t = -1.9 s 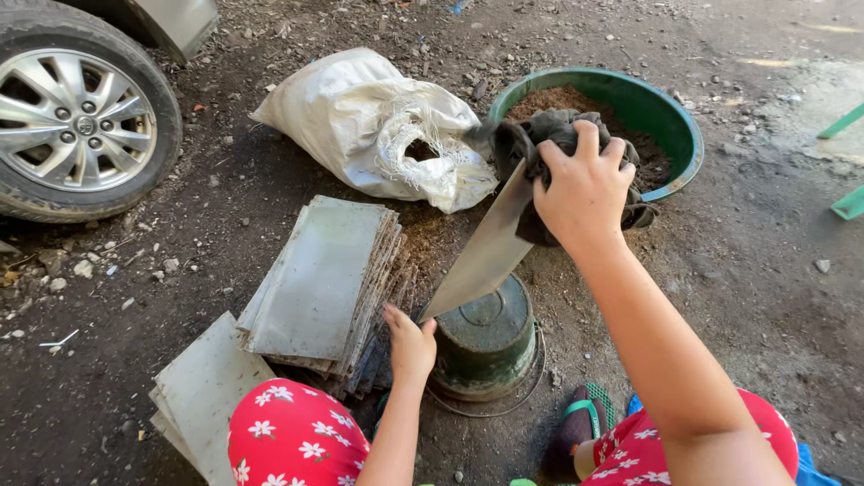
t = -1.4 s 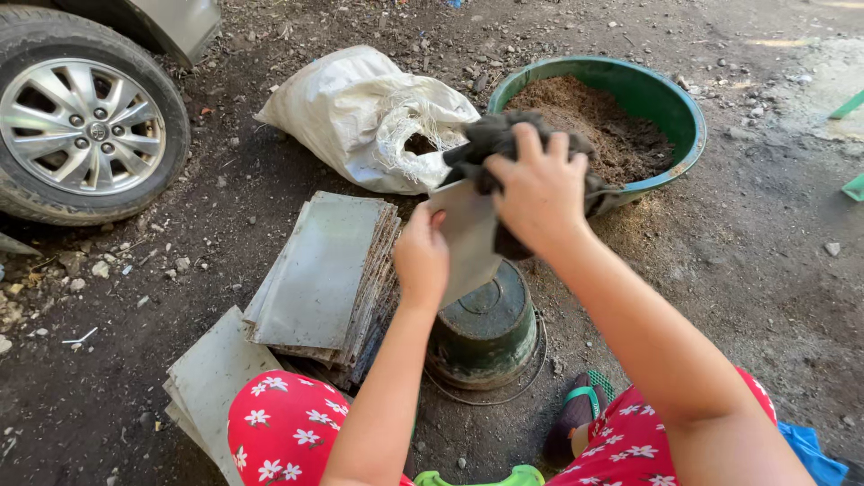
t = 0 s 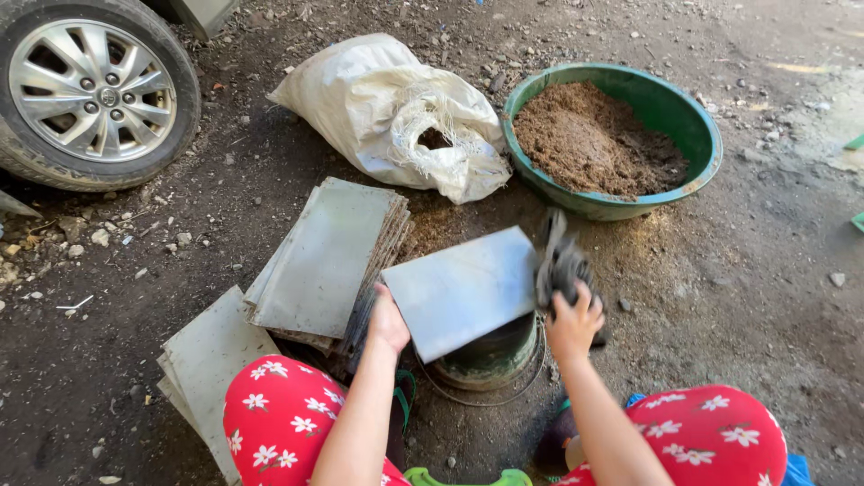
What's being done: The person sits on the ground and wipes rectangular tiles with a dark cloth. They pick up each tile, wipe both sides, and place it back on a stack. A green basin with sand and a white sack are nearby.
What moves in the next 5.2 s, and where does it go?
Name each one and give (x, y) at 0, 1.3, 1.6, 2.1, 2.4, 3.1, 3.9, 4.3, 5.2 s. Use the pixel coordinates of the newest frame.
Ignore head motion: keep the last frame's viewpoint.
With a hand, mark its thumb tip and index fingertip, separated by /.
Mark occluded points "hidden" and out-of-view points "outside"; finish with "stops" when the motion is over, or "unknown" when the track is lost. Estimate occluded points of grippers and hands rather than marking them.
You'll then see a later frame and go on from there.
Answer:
dark cloth: (562, 270) (408, 256) (433, 300) (494, 223) (470, 182) (457, 321) (429, 311) (658, 261) (570, 220)
translucent rectangular tile with a smudge: (462, 292) (488, 295) (500, 293) (525, 353) (509, 324) (500, 305) (495, 307) (483, 300) (483, 313)
left hand: (377, 279)/(412, 268) (389, 307)/(400, 309) (420, 332)/(427, 330) (460, 355)/(460, 349) (441, 344)/(441, 339) (427, 350)/(429, 334) (421, 345)/(424, 339) (429, 336)/(427, 337) (498, 264)/(493, 238)
right hand: (547, 309)/(552, 291) (416, 241)/(404, 215) (426, 328)/(419, 305) (514, 218)/(511, 203) (507, 188)/(504, 155) (422, 349)/(417, 319) (447, 324)/(430, 317) (616, 265)/(607, 248) (584, 230)/(578, 206)

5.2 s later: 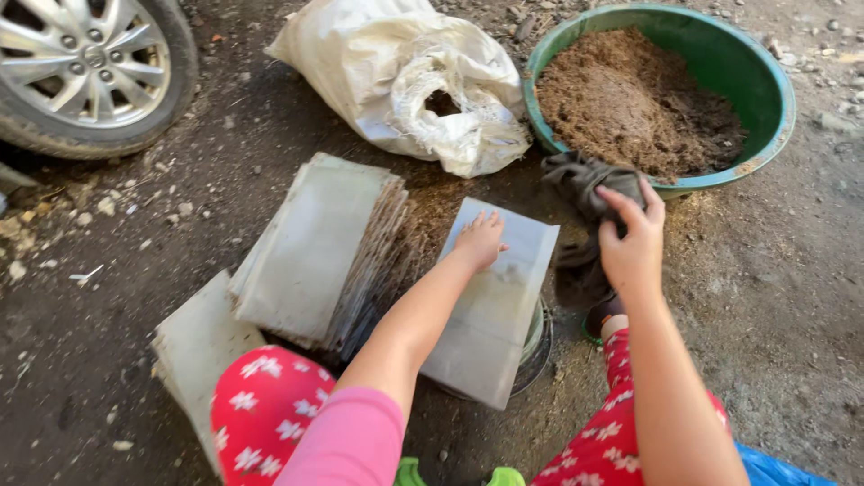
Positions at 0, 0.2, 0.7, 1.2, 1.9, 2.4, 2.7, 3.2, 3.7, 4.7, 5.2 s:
dark cloth: (589, 216) (577, 233) (504, 245) (499, 257) (551, 282) (428, 317) (585, 261) (490, 291) (488, 300) stops
translucent rectangular tile with a smudge: (489, 302) (487, 310) (471, 307) (477, 319) (463, 307) (490, 303) (477, 311) (386, 211) (687, 267) outside hidden
left hand: (508, 249)/(505, 220) (520, 245)/(510, 212) (409, 281)/(385, 284) (404, 328)/(397, 334) (403, 323)/(392, 336) (430, 355)/(417, 340) (408, 347)/(410, 341) (326, 309)/(333, 317) (447, 311)/(447, 273) (260, 268)/(239, 256) (273, 296)/(263, 293)
right hand: (606, 225)/(601, 197) (594, 239)/(588, 209) (509, 271)/(493, 249) (495, 281)/(477, 268) (533, 312)/(526, 297) (425, 344)/(407, 334) (564, 248)/(552, 234) (488, 291)/(500, 259) (658, 345)/(669, 317) unknown

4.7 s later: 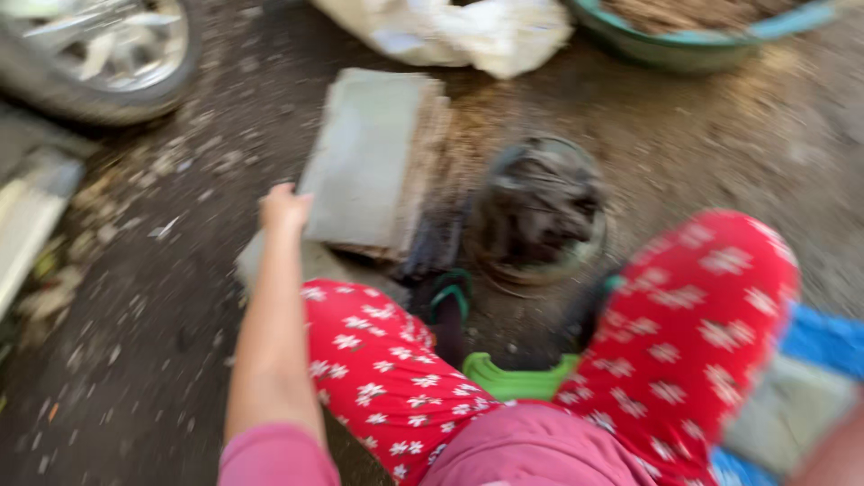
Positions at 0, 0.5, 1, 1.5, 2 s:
dark cloth: (540, 205) (540, 205) (540, 205) (527, 195) (516, 195)
translucent rectangular tile: (362, 158) (362, 158) (355, 156) (311, 126) (290, 101)
left hand: (313, 195)/(291, 187) (329, 225)/(318, 224) (304, 212)/(307, 214) (210, 141)/(217, 147) (170, 83)/(170, 89)

